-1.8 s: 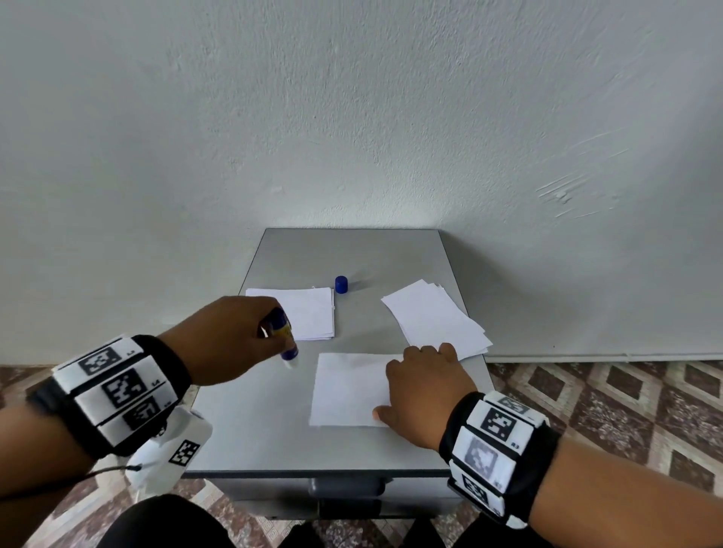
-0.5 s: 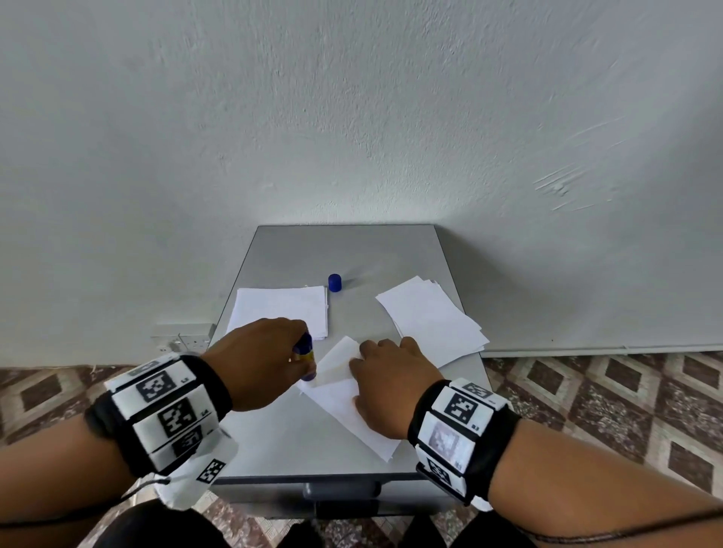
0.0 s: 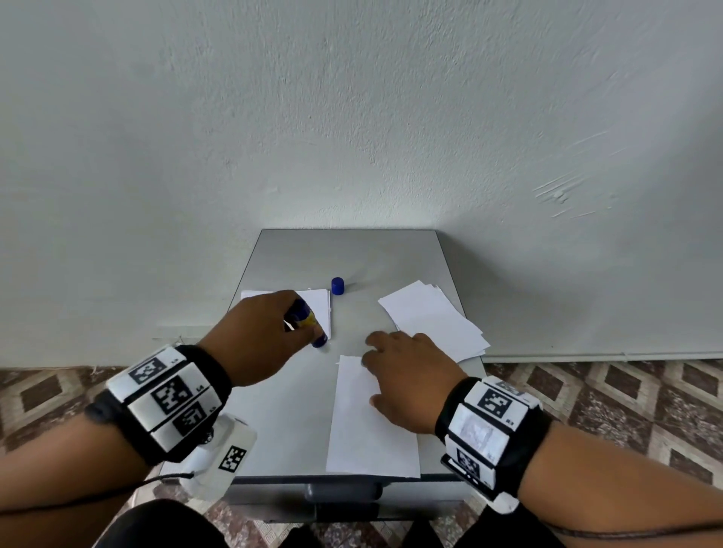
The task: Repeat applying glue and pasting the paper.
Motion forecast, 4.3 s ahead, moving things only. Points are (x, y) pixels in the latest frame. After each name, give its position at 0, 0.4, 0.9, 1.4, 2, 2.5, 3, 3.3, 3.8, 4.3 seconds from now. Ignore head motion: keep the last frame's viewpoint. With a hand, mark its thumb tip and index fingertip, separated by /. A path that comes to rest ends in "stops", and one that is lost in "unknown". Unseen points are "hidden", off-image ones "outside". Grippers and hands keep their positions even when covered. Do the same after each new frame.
blue and yellow glue stick: (310, 324) (350, 326) (337, 348) (284, 391) (326, 284) (341, 285) stops
white paper sheet: (375, 415) (354, 410) (356, 407) (356, 407) (356, 408) (358, 414) (363, 422) stops
left hand: (319, 324)/(309, 330) (359, 327)/(345, 327) (343, 347)/(331, 348) (298, 390)/(287, 396) (330, 285)/(322, 274) (344, 288)/(333, 274) (309, 289)/(298, 272) (287, 295)/(279, 280) (297, 306)/(290, 295) (309, 311)/(302, 302)
right hand: (370, 389)/(369, 362) (360, 388)/(374, 372) (360, 383)/(372, 372) (362, 385)/(374, 372) (368, 452)/(382, 425) (363, 460)/(382, 432) (417, 323)/(441, 305) (419, 330)/(457, 310) (411, 334)/(453, 319) (424, 332)/(454, 315)

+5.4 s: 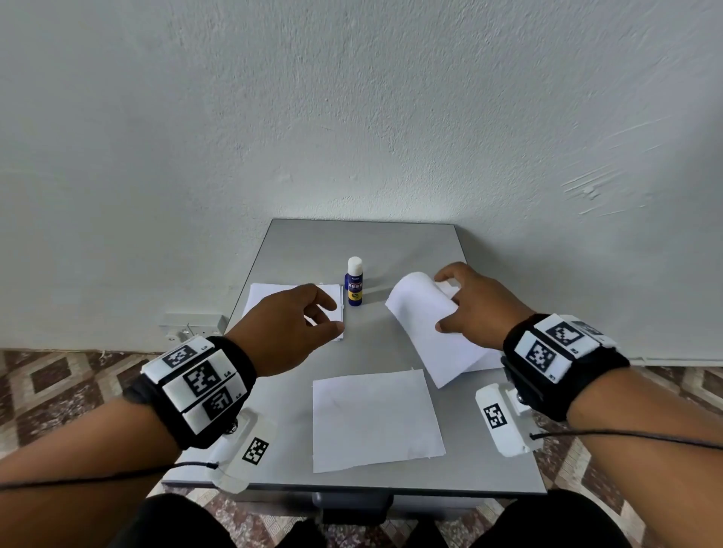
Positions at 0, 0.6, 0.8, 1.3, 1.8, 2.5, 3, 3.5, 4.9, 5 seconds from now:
white paper sheet: (441, 328) (377, 400) (375, 423) (377, 425) (377, 428) (374, 433) (355, 440) (346, 428) (349, 421) (349, 420)
left hand: (344, 322)/(335, 308) (338, 368)/(336, 343) (329, 387)/(327, 373) (317, 382)/(303, 390) (318, 387)/(305, 388) (323, 391)/(306, 372) (318, 386)/(302, 369) (329, 365)/(329, 343) (335, 380)/(332, 352) (333, 381)/(330, 352)
right hand: (436, 327)/(437, 280) (405, 376)/(406, 357) (401, 375)/(409, 372) (403, 373)/(409, 365) (401, 373)/(407, 367) (329, 446)/(347, 383) (364, 444)/(381, 378) (392, 398)/(332, 373) (363, 404)/(331, 361) (349, 417)/(343, 364)

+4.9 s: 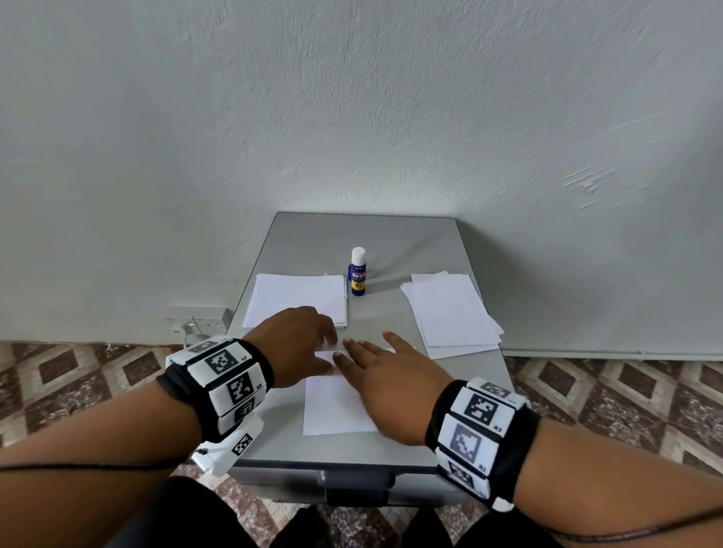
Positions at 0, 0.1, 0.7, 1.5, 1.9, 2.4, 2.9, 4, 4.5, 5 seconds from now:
white paper sheet: (356, 393) (356, 393) (364, 391) (295, 294) (315, 307) stops
left hand: (340, 365)/(337, 339) (338, 366)/(334, 339) (341, 362)/(321, 349) (262, 272)/(262, 272) (275, 269)/(258, 264) (364, 277)/(348, 256) (366, 273)/(354, 265) stops
right hand: (366, 387)/(336, 347) (353, 399)/(347, 350) (392, 408)/(401, 352) (443, 310)/(458, 286) (457, 299)/(481, 290) (454, 299)/(485, 295) (456, 300)/(477, 293) (437, 291)/(471, 283) (445, 293)/(463, 266) (460, 266)/(479, 278)

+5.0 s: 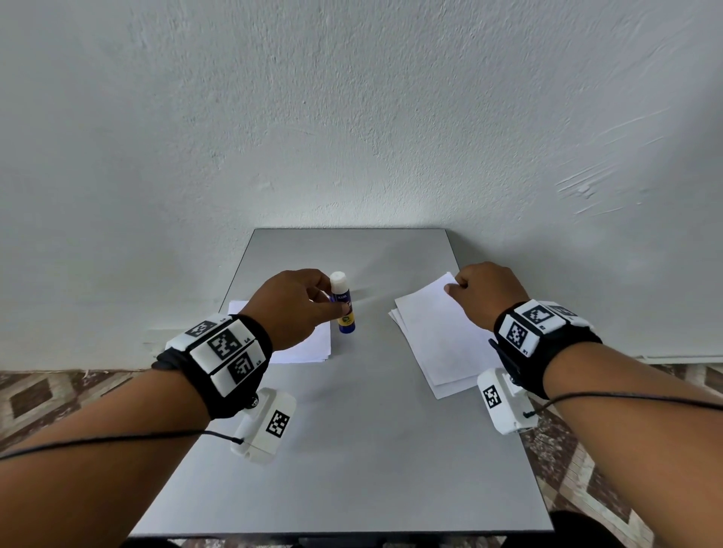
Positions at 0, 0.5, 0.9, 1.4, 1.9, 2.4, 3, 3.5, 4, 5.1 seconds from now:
blue and yellow glue stick: (342, 303) (339, 305) (309, 302) (294, 328) (337, 353) (352, 354) (281, 364) (305, 348) (344, 345) (272, 360)
white paper sheet: (447, 330) (451, 339) (410, 404) (351, 441) (352, 440) (352, 440) (352, 440) (345, 434) (341, 431) (352, 419)
left hand: (349, 300)/(336, 295) (345, 303)/(330, 302) (315, 303)/(300, 298) (295, 326)/(286, 325) (346, 355)/(334, 350) (359, 356)/(349, 347) (288, 364)/(279, 356) (311, 345)/(299, 342) (352, 347)/(337, 339) (281, 356)/(264, 362)
right hand: (451, 285)/(473, 299) (449, 286)/(469, 304) (406, 336)/(416, 342) (365, 376)/(380, 340) (369, 427)/(367, 400) (370, 426)/(368, 399) (374, 430)/(378, 409) (366, 434)/(360, 403) (355, 432)/(359, 397) (362, 425)/(381, 405)

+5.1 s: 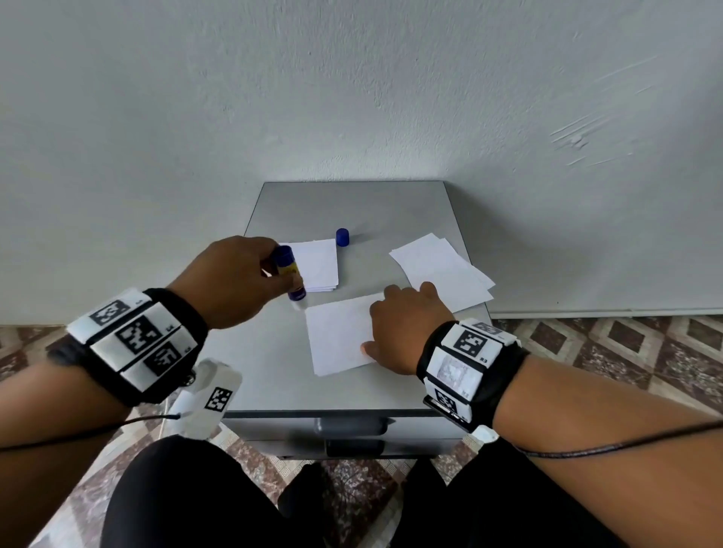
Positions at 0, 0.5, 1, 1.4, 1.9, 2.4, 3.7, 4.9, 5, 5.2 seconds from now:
blue and yellow glue stick: (290, 277) (316, 276) (327, 288) (295, 303) (323, 278) (343, 275) (272, 269) (350, 239) stops
white paper sheet: (357, 332) (359, 340) (361, 344) (360, 343) (362, 348) (353, 352) stops
left hand: (298, 273)/(283, 278) (323, 273)/(306, 276) (332, 286)/(321, 290) (300, 300)/(295, 308) (329, 277)/(320, 281) (349, 274)/(337, 276) (275, 264)/(266, 268) (354, 250)/(343, 236) (353, 249)/(343, 230) (339, 247)/(328, 238)
right hand: (366, 335)/(382, 323) (358, 331)/(351, 321) (347, 337)/(349, 318) (351, 335)/(358, 319) (370, 333)/(353, 316) (359, 336)/(364, 318) (363, 337)/(373, 321) stops

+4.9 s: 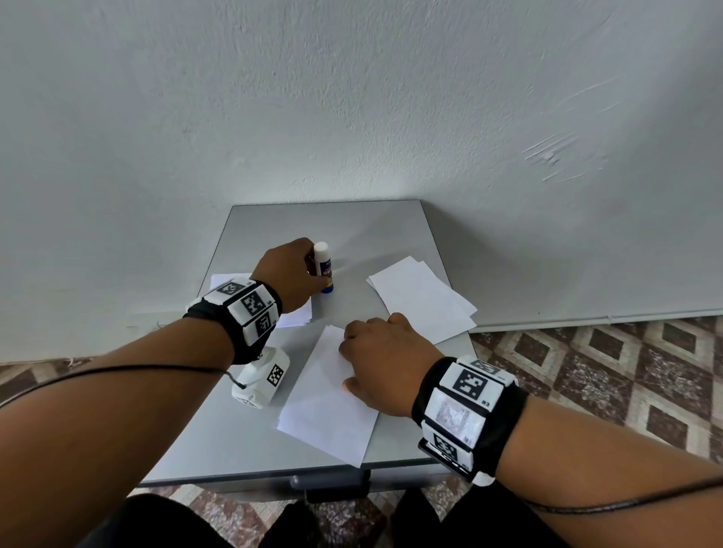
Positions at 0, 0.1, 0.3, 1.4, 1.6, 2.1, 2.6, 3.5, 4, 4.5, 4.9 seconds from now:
white paper sheet: (421, 299) (421, 299) (421, 299) (421, 299) (421, 299) (410, 297) (409, 298) (414, 302) (414, 300) (414, 299) (401, 296)
left hand: (328, 279)/(316, 264) (327, 279)/(315, 259) (311, 278)/(298, 268) (288, 362)/(285, 348) (289, 360)/(288, 348) stops
right hand: (345, 372)/(351, 357) (342, 373)/(349, 356) (343, 373)/(352, 355) (382, 333)/(383, 324) (412, 284)/(412, 280) (407, 277)/(431, 270) (410, 276)/(420, 269) (409, 276)/(419, 262) (408, 282)/(417, 259) (407, 282)/(415, 262) (403, 249)/(410, 252)

